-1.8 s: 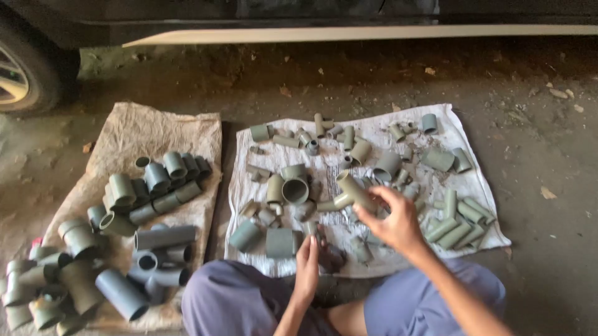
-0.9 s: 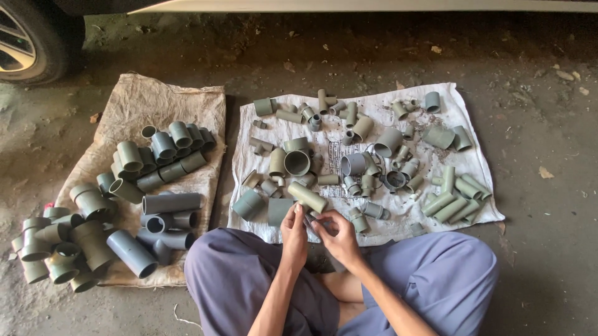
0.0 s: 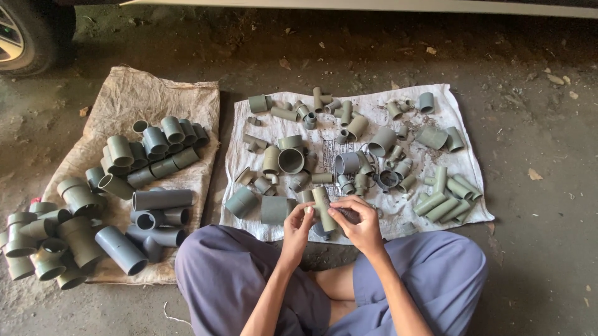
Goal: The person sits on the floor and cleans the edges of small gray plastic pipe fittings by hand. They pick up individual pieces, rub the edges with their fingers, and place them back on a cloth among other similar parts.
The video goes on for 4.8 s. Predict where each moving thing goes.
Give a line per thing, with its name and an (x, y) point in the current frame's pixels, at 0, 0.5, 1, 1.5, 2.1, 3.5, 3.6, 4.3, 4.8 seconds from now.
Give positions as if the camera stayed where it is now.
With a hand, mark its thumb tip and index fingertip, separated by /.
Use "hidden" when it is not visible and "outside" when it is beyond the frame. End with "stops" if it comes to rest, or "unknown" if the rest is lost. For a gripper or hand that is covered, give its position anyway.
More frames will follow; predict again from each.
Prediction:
gray-green plastic tee pipe fitting: (323, 209) (324, 213) (324, 218) (323, 214) (324, 218) (320, 221) (325, 224) (315, 221) (323, 217)
small dark scraper blade: (347, 214) (346, 217) (346, 218) (346, 220) (345, 218) (345, 225) (354, 213) (341, 226) (345, 221)
left hand: (311, 208)/(316, 203) (315, 211)/(316, 202) (318, 217)/(318, 208) (309, 212)/(313, 203) (320, 218)/(317, 208) (308, 214)/(317, 210) (312, 216)/(322, 213) (304, 216)/(314, 211) (321, 221)/(321, 209)
right hand: (329, 210)/(330, 206) (330, 210)/(330, 206) (329, 218)/(326, 218) (330, 213)/(327, 213) (331, 209)/(328, 209) (326, 218)/(322, 218) (339, 203)/(337, 203) (324, 219)/(323, 217) (330, 212)/(328, 210)

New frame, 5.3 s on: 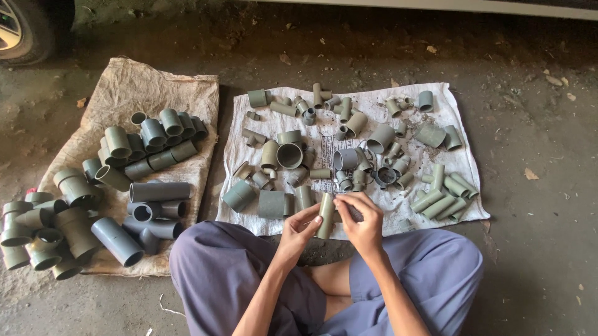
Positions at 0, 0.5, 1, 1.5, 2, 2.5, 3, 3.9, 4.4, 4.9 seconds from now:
gray-green plastic tee pipe fitting: (325, 215) (324, 209) (320, 210) (321, 213) (321, 214) (311, 205) (307, 205) (309, 208) (316, 208) (322, 215)
small dark scraper blade: (351, 210) (351, 209) (352, 208) (357, 210) (354, 213) (333, 225) hidden hidden (344, 209) (351, 208)
left hand: (323, 217)/(322, 202) (322, 215)/(318, 200) (315, 208)/(323, 199) (318, 212)/(326, 205) (319, 215)/(328, 206) (312, 213)/(311, 196) (307, 211)/(306, 197) (315, 215)/(307, 195) (320, 220)/(314, 200) (322, 221)/(321, 210)
right hand: (338, 199)/(334, 199) (324, 208)/(323, 209) (335, 201)/(334, 200) (343, 199)/(338, 203) (339, 205)/(336, 207) (319, 214)/(318, 213) (318, 211)/(317, 211) (326, 210)/(321, 207) (336, 201)/(333, 198) (342, 201)/(338, 198)

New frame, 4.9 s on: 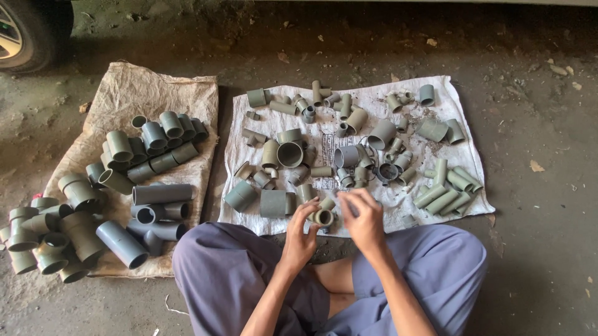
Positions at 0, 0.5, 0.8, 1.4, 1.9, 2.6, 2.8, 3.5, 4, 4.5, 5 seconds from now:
gray-green plastic tee pipe fitting: (321, 214) (324, 216) (322, 216) (312, 201) (315, 208) (314, 208) (318, 207) (316, 206) (316, 205) (322, 201) (323, 211)
small dark scraper blade: (350, 206) (350, 209) (351, 208) (348, 208) (344, 210) (338, 212) (341, 211) (338, 210) (339, 208) stops
left hand: (322, 220)/(320, 209) (318, 220)/(331, 219) (323, 222)/(307, 192) (307, 210)/(321, 202) (321, 219)/(315, 195) (321, 218)/(315, 197) (323, 217)/(317, 196) (323, 215)/(321, 199) (322, 213)/(316, 194) (325, 207)/(322, 189) (319, 208)/(328, 201)
right hand: (341, 200)/(338, 197) (330, 205)/(331, 199) (335, 203)/(335, 199) (331, 201)/(332, 194) (333, 199)/(332, 195) (325, 203)/(323, 201) (329, 202)/(328, 199) (327, 202)/(325, 198) (328, 197)/(323, 195) (330, 192)/(325, 193) (328, 196)/(323, 198)

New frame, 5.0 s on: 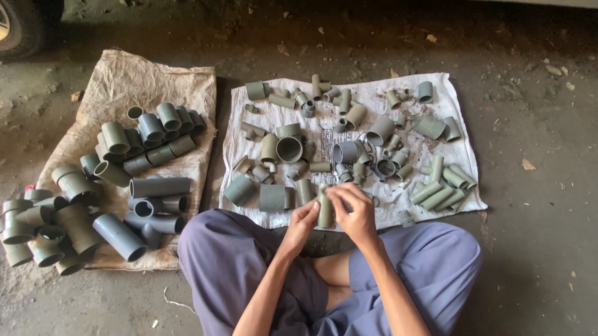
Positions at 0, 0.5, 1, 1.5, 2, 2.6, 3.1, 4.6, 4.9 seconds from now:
gray-green plastic tee pipe fitting: (325, 206) (314, 201) (324, 210) (326, 206) (322, 202) (316, 201) (323, 203) stops
small dark scraper blade: (345, 203) (345, 206) (344, 209) (345, 199) (345, 199) (339, 216) (344, 205) (355, 201) (344, 208)
left hand: (320, 203)/(329, 196) (307, 204)/(317, 199) (321, 206)/(330, 197) (325, 203)/(334, 195) (312, 200)/(319, 191) (307, 203)/(313, 191) (314, 204)/(317, 192) (317, 206)/(316, 197) (316, 207)/(312, 199)
right hand: (331, 193)/(326, 194) (321, 212)/(318, 214) (331, 199)/(327, 200) (333, 190)/(329, 189) (333, 189)/(329, 187) (323, 209)/(320, 209) (332, 195)/(328, 194) (344, 189)/(342, 188) (332, 198)/(328, 197)

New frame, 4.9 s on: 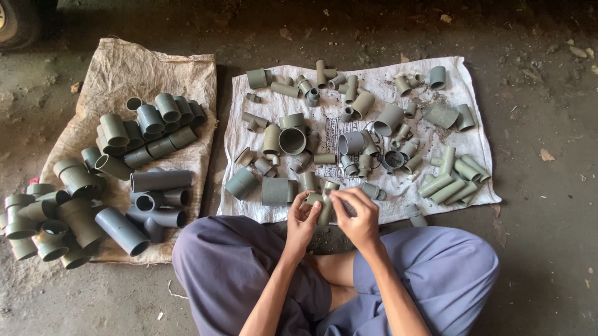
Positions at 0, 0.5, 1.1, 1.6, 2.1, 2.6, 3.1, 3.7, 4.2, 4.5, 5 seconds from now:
gray-green plastic tee pipe fitting: (326, 203) (314, 196) (313, 195) (313, 192) (326, 191) (328, 193) (320, 191) (322, 195) (320, 194) (325, 199) (328, 202)
small dark scraper blade: (347, 205) (337, 210) (337, 212) (336, 208) (346, 184) (350, 185) (354, 193) (341, 189) (340, 195) (352, 193) (353, 191)
left hand: (318, 203)/(314, 194) (304, 199)/(304, 192) (304, 199)/(302, 193) (303, 193)/(301, 188) (325, 189)/(317, 177) (327, 194)/(320, 183) (310, 191)/(312, 184) (312, 192)/(322, 184) (312, 192)/(322, 185) (317, 193)/(326, 188) (320, 197)/(325, 180)
right hand: (334, 195)/(330, 194) (323, 203)/(318, 202) (323, 206)/(319, 205) (320, 206)/(318, 205) (334, 174)/(331, 174) (339, 176)/(336, 175) (339, 183)/(337, 183) (337, 187)/(335, 181) (329, 194)/(329, 183) (339, 186)/(340, 181) (342, 186)/(342, 184)

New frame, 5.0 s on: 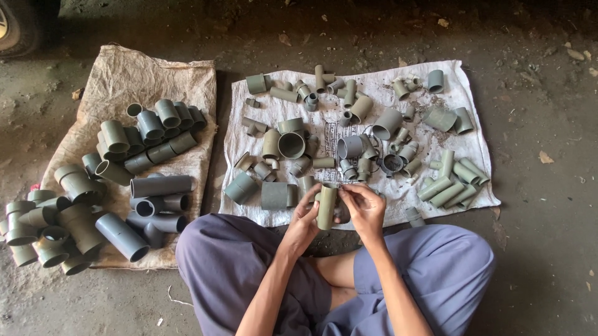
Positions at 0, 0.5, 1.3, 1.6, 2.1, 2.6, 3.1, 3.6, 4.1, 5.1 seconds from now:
gray-green plastic tee pipe fitting: (326, 206) (324, 202) (323, 203) (323, 202) (322, 204) (311, 196) (313, 197) (314, 198) (314, 197) (320, 199)
small dark scraper blade: (351, 195) (347, 198) (347, 200) (351, 197) (351, 197) (358, 193) (343, 202) (353, 198) (336, 216) (337, 214)
left hand: (319, 201)/(323, 184) (322, 200)/(327, 190) (318, 200)/(329, 189) (321, 202)/(323, 189) (319, 200)/(327, 189) (303, 194)/(308, 182) (308, 198)/(305, 184) (309, 199)/(307, 184) (306, 200)/(307, 186) (314, 202)/(311, 188)
right hand: (340, 191)/(340, 189) (336, 190)/(334, 186) (335, 191)/(331, 191) (337, 191)/(335, 189) (335, 193)/(334, 191) (344, 187)/(344, 181) (333, 192)/(331, 190) (343, 189)/(340, 187) (320, 209)/(317, 210) (323, 214)/(322, 213)

